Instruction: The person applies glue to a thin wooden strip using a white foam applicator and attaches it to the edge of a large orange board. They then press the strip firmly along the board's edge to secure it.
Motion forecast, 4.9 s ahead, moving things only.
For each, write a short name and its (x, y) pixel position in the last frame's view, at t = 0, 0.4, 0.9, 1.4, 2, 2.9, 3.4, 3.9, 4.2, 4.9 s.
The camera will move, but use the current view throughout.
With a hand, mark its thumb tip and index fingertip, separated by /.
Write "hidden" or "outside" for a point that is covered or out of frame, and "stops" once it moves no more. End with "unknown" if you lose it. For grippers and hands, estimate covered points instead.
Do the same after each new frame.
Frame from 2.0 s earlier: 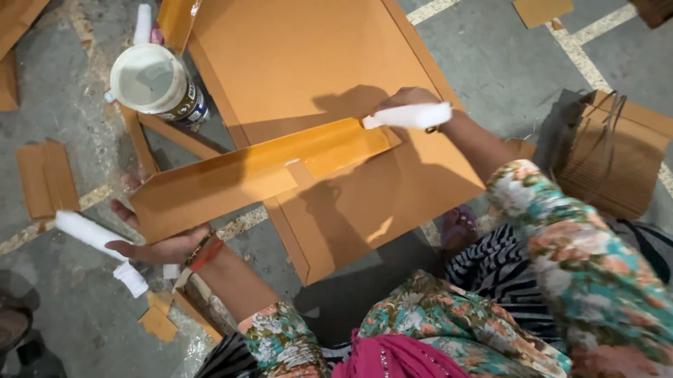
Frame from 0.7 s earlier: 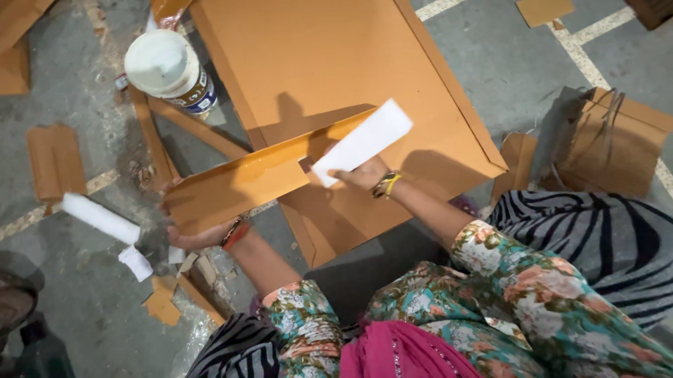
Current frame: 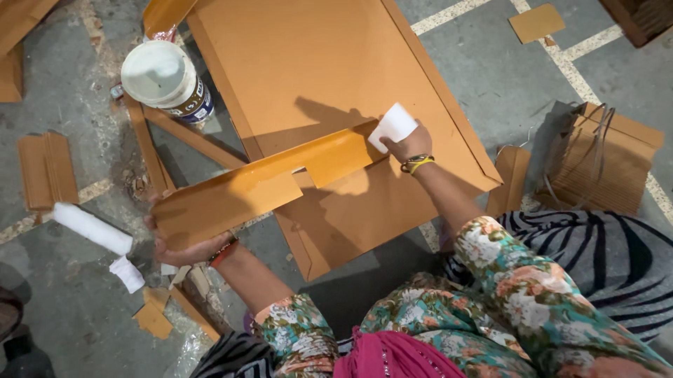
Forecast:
notched orange angled strip: (276, 178) (267, 188) (275, 192) (283, 164) (280, 158) (270, 155) (265, 147) (222, 210) (250, 187) (256, 188)
white foam applicator: (392, 126) (392, 102) (240, 141) (196, 149) (262, 212) (251, 190) (255, 190) (305, 198) (322, 172) (322, 157)
left hand: (158, 237)/(148, 215) (160, 240)/(143, 216) (160, 265)/(139, 229) (168, 257)/(168, 210) (196, 296)/(185, 208) (175, 279)/(177, 194) (189, 294)/(177, 197) (180, 318)/(158, 220) (163, 301)/(153, 215) (148, 262)/(153, 224)
right hand: (381, 139)/(386, 120) (364, 136)/(375, 126) (231, 197)/(230, 175) (206, 212)/(194, 186) (202, 240)/(173, 238) (167, 198)/(165, 195) (191, 235)/(172, 228) (251, 215)/(234, 209) (295, 200)/(280, 195) (296, 180)/(280, 174)

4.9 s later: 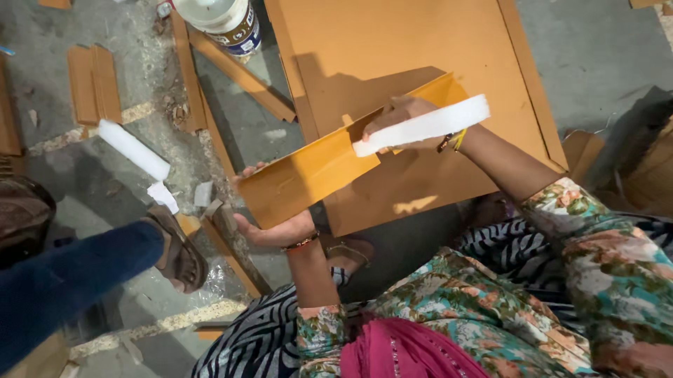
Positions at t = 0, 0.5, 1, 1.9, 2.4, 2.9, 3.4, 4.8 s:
notched orange angled strip: (347, 152) (342, 143) (347, 132) (304, 186) (329, 174) (379, 121) (338, 160) (364, 124)
white foam applicator: (423, 126) (426, 116) (413, 141) (389, 119) (420, 125) (394, 194) (419, 150) (401, 178)
left hand: (234, 217)/(240, 178) (232, 207)/(240, 182) (224, 203)/(244, 186) (247, 223)/(251, 174) (240, 227)/(247, 184) (303, 213)/(273, 178) (281, 211)/(261, 180) (247, 233)/(254, 184)
right hand: (388, 148)/(370, 139) (390, 173)/(372, 155) (353, 171)/(357, 145) (322, 169)/(323, 147) (346, 162)/(345, 122) (349, 156)/(353, 134) (365, 157)/(369, 113) (336, 184)/(328, 157)

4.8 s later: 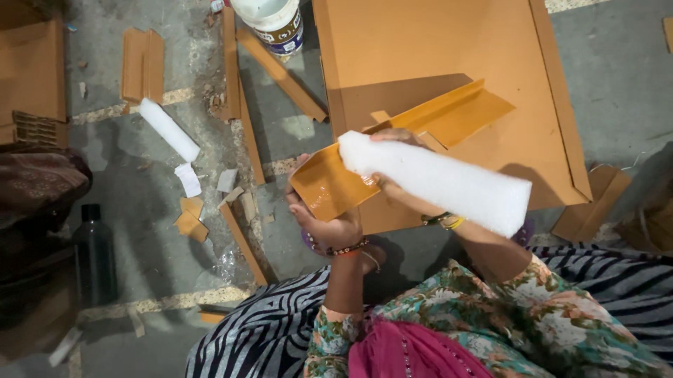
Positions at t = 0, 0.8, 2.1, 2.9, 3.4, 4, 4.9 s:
notched orange angled strip: (410, 126) (376, 163) (370, 153) (378, 145) (409, 133) (337, 171) (287, 147)
white foam applicator: (436, 181) (492, 108) (440, 106) (453, 111) (451, 223) (534, 97) (330, 156)
left hand: (288, 208)/(298, 167) (282, 228)/(293, 178) (274, 203)/(286, 166) (271, 207)/(272, 174) (304, 231)/(310, 172) (231, 252)/(229, 209) (157, 304)/(144, 254)
right hand: (374, 179)/(373, 151) (416, 153)/(414, 129) (390, 136)/(397, 117) (404, 174)/(400, 148) (366, 187)/(362, 170) (491, 92)/(481, 61) (370, 191)/(362, 184)

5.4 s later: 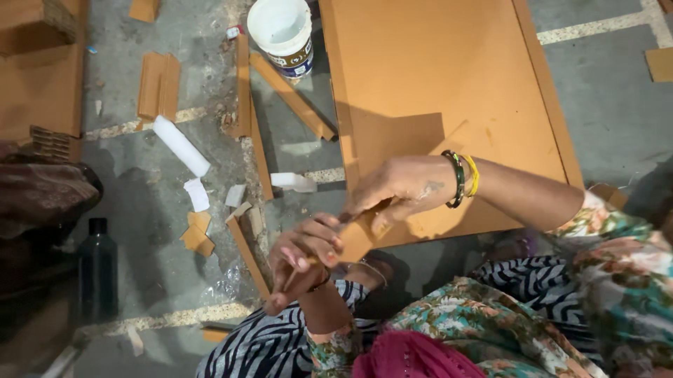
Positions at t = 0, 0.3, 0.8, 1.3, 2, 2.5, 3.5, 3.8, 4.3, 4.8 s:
notched orange angled strip: (363, 231) (383, 233) (405, 151) (345, 214) (349, 195) (336, 204) (343, 211) (346, 216) (420, 106) (412, 132)
left hand: (283, 308)/(308, 262) (295, 304)/(329, 278) (332, 278)/(342, 242) (278, 294)/(286, 252) (257, 287)/(280, 254) (268, 295)/(278, 243) (212, 283)/(231, 256) (209, 292)/(223, 254) (315, 188)/(307, 172) (347, 198)/(325, 177)
right hand: (379, 236)/(343, 216) (397, 254)/(360, 231) (383, 210)/(369, 198) (368, 222)/(333, 206) (369, 204)/(346, 192) (363, 203)/(343, 194) (378, 209)/(359, 191) (402, 220)/(367, 191) (449, 100)/(416, 102) (438, 123)/(423, 129)

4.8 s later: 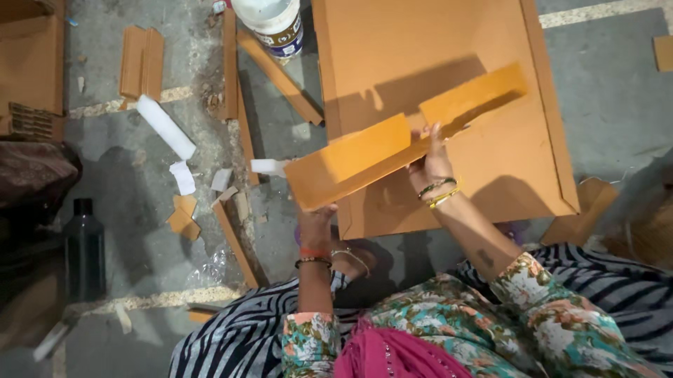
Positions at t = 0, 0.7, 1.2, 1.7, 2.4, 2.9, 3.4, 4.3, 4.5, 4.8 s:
notched orange angled strip: (412, 136) (413, 153) (421, 154) (424, 145) (431, 142) (437, 151) (454, 151) (458, 154) (455, 157) (448, 165)
left hand: (341, 204)/(319, 181) (341, 218)/(318, 184) (356, 215)/(349, 201) (348, 193)/(340, 184) (363, 206)/(359, 206) (341, 172)/(331, 168) (340, 175)/(329, 162) (385, 211)/(356, 165) (385, 215)/(356, 168) (379, 223)/(350, 182)
right hand: (441, 128)/(425, 133) (353, 229)/(321, 141) (354, 212)/(346, 162) (351, 193)/(332, 144) (366, 192)/(360, 147) (365, 199)/(373, 171) (363, 188)/(369, 175) (381, 179)/(382, 167) (381, 183)/(383, 169) (400, 182)/(404, 162)

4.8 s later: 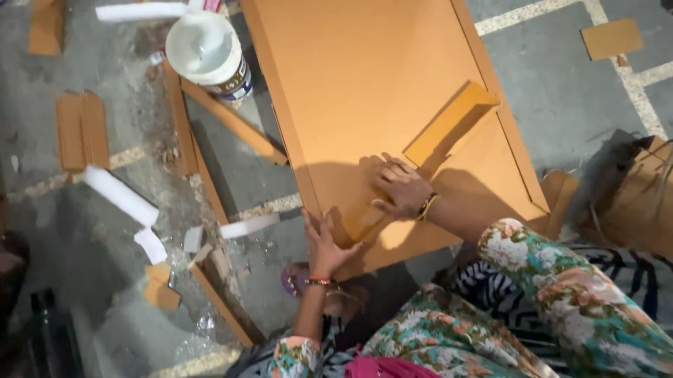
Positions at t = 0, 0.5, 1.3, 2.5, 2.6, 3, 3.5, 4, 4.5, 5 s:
notched orange angled strip: (419, 176) (421, 158) (424, 166) (426, 154) (426, 157) (426, 171) stops
left hand: (362, 245)/(325, 208) (366, 234)/(331, 209) (363, 229)/(326, 205) (367, 228)/(335, 207) (367, 229)/(335, 207) (364, 233)/(335, 213) (365, 238)/(335, 214) (357, 250)/(326, 228) (363, 238)/(333, 218) (374, 204)/(347, 187)
right hand: (375, 201)/(375, 180) (373, 193)/(361, 167) (372, 192)/(373, 166) (400, 155)/(391, 133) (401, 157)/(390, 129) (414, 153)/(411, 129) (449, 117)/(445, 88) (448, 122)/(446, 85) (437, 127)/(442, 96) (375, 186)/(376, 162)

